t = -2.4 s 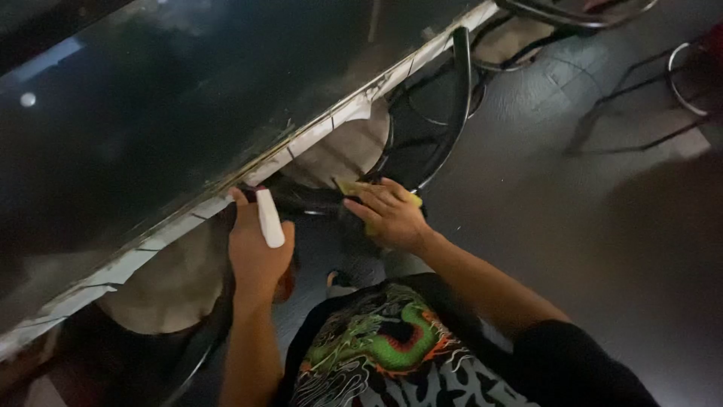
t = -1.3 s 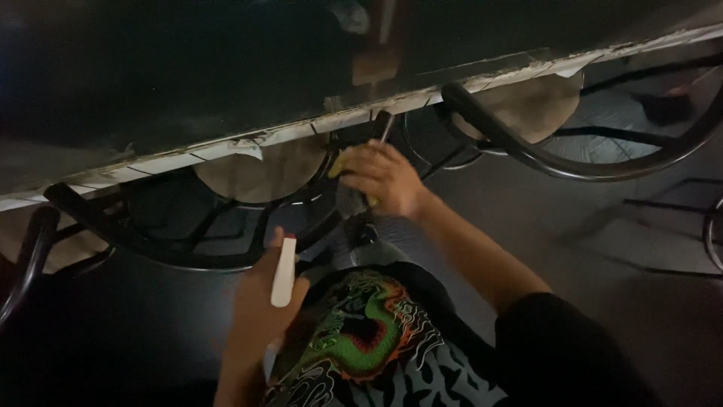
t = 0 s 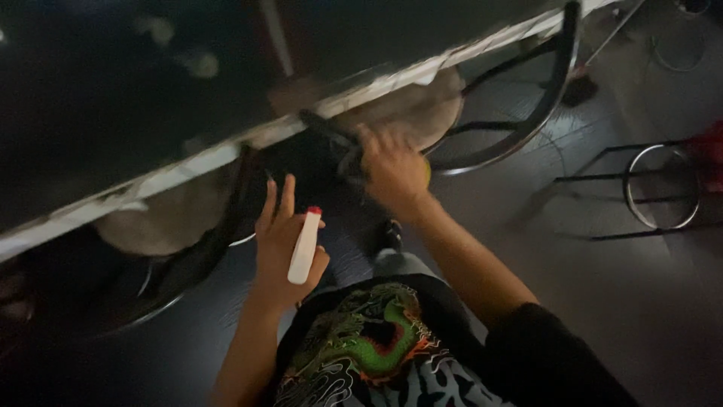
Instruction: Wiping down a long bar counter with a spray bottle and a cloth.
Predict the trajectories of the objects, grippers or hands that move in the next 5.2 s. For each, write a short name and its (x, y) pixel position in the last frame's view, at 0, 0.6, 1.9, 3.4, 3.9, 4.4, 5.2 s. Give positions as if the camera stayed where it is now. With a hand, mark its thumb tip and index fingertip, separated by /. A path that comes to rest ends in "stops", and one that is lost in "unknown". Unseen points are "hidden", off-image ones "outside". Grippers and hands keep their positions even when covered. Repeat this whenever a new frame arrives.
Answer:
red spray bottle with white trigger head: (303, 258) (304, 224) (312, 221) (272, 266) (333, 260) (403, 270) (397, 255)
yellow and grey cleaning cloth: (378, 167) (460, 165) (492, 116) (418, 170) (419, 186) (473, 160) (464, 129)
left hand: (317, 244)/(316, 222) (319, 220)/(320, 188) (318, 212)/(317, 199) (294, 260)/(300, 241) (352, 252)/(359, 233) (416, 264)/(418, 240) (415, 252)/(408, 229)
right hand: (369, 181)/(363, 125) (457, 179)/(445, 145) (476, 129)/(468, 114) (402, 175)/(395, 140) (389, 203)/(405, 158) (451, 177)/(445, 160) (451, 153)/(438, 131)

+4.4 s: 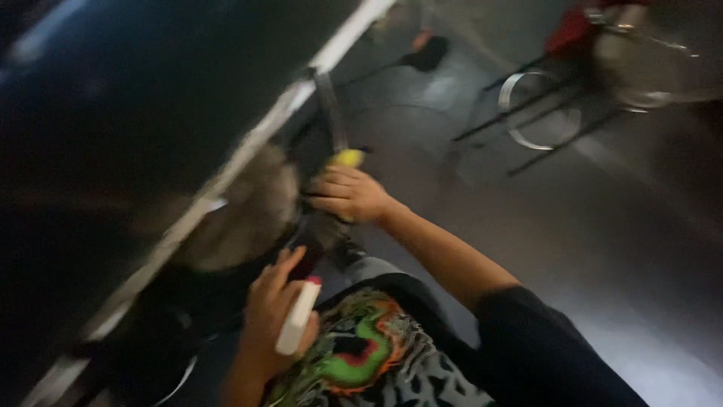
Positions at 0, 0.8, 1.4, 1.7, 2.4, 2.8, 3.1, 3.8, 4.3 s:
red spray bottle with white trigger head: (298, 321) (302, 302) (301, 292) (304, 286) (292, 304) outside outside outside (265, 377)
yellow and grey cleaning cloth: (337, 187) (322, 160) (333, 162) (333, 175) (334, 142) (271, 256) (143, 259) (243, 191) (301, 198)
left hand: (308, 310)/(304, 287) (318, 291)/(304, 272) (312, 279)/(304, 259) (311, 272)/(302, 254) (300, 288)/(289, 270) (287, 392)/(261, 376) outside (269, 394)/(259, 381) (269, 353)/(243, 331)
right hand: (326, 208)/(311, 198) (322, 184)/(299, 172) (332, 182)/(315, 175) (332, 213)/(306, 203) (336, 184)/(308, 157) (272, 297)/(230, 253) (147, 277)/(108, 244) (269, 191)/(213, 179) (319, 208)/(274, 188)

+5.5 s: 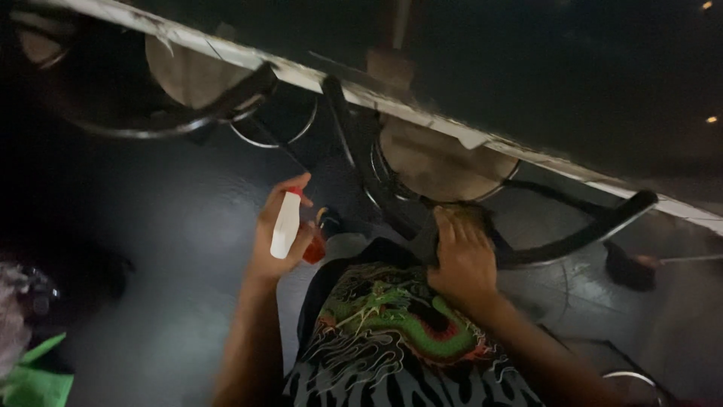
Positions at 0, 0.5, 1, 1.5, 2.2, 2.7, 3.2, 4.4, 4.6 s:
red spray bottle with white trigger head: (296, 232) (281, 218) (324, 213) (397, 279) (419, 256) (424, 256) (430, 263) (221, 196) (225, 204)
yellow and grey cleaning cloth: (458, 232) (399, 142) (494, 274) (532, 278) (481, 231) (529, 199) (542, 221) (527, 208) (522, 206)
left hand: (306, 227)/(305, 187) (300, 217)/(307, 188) (346, 213)/(356, 196) (420, 274)/(433, 262) (432, 250)/(441, 235) (438, 252)/(446, 235) (442, 267)/(455, 252) (235, 144)/(238, 114) (248, 147)/(252, 130)
right hand: (437, 258)/(441, 211) (377, 152)/(397, 102) (507, 289)/(500, 256) (544, 276)/(533, 270) (476, 235)/(476, 218) (500, 220)/(524, 198) (528, 236)/(538, 206) (537, 210)/(559, 204) (537, 186)/(549, 184)

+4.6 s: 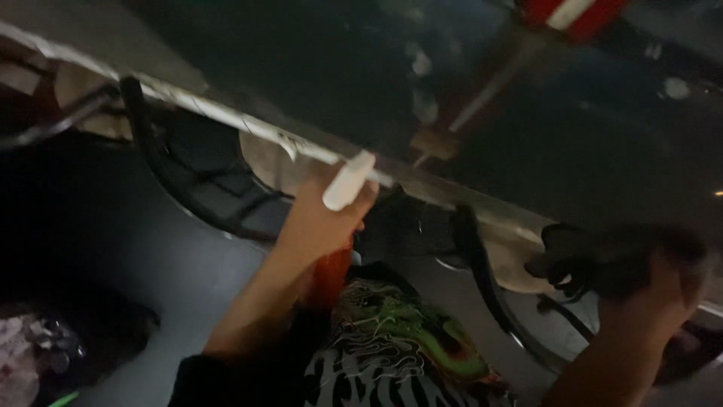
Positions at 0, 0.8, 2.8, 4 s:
red spray bottle with white trigger head: (337, 235) (288, 216) hidden (341, 105)
yellow and grey cleaning cloth: (610, 260) (449, 153) (499, 155) (463, 159)
left hand: (370, 185)/(366, 169) (302, 188)/(303, 175) unknown
right hand: (628, 243)/(640, 242) (399, 186)/(389, 148) (446, 140)/(462, 110) (415, 150)/(442, 116)

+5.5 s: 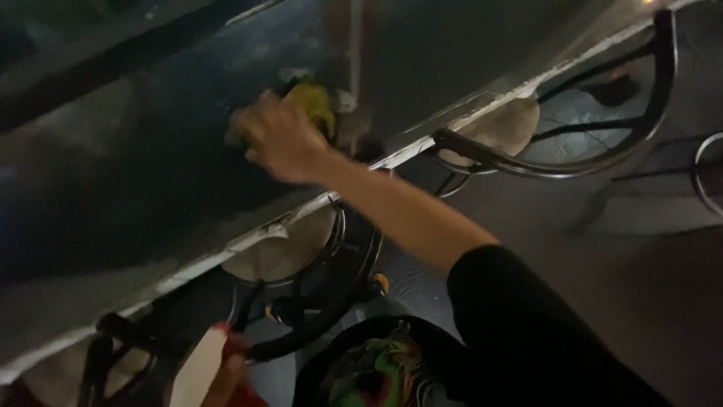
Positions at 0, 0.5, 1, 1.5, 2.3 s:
red spray bottle with white trigger head: hidden hidden (247, 364) (295, 296) (421, 381)
yellow and grey cleaning cloth: (291, 113) (408, 42) (268, 161) (425, 234) (535, 341)
right hand: (251, 154)/(239, 116) (350, 52)/(361, 22) (235, 189)/(224, 168) (426, 229)/(422, 199) (553, 353)/(536, 307)

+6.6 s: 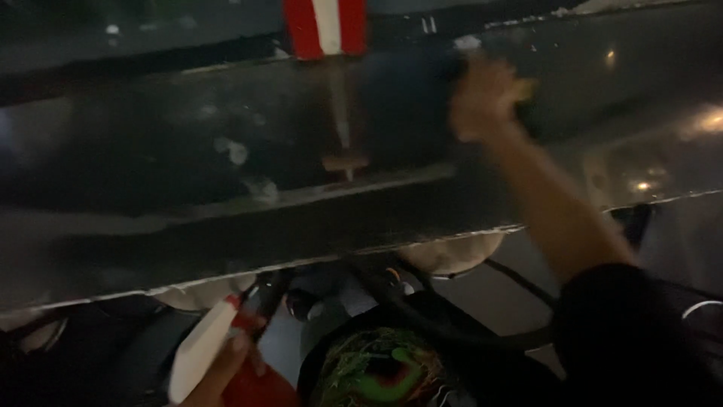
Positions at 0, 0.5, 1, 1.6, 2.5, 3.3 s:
red spray bottle with white trigger head: hidden hidden hidden (280, 371) (274, 371) (244, 384)
yellow and grey cleaning cloth: (503, 93) (320, 139) (607, 134) (246, 217) (348, 148) (362, 114)
right hand: (448, 105)/(474, 60) (283, 153)/(280, 134) (569, 114)/(602, 89) (229, 250)/(201, 228) (319, 164)/(314, 128) (357, 150)/(334, 108)

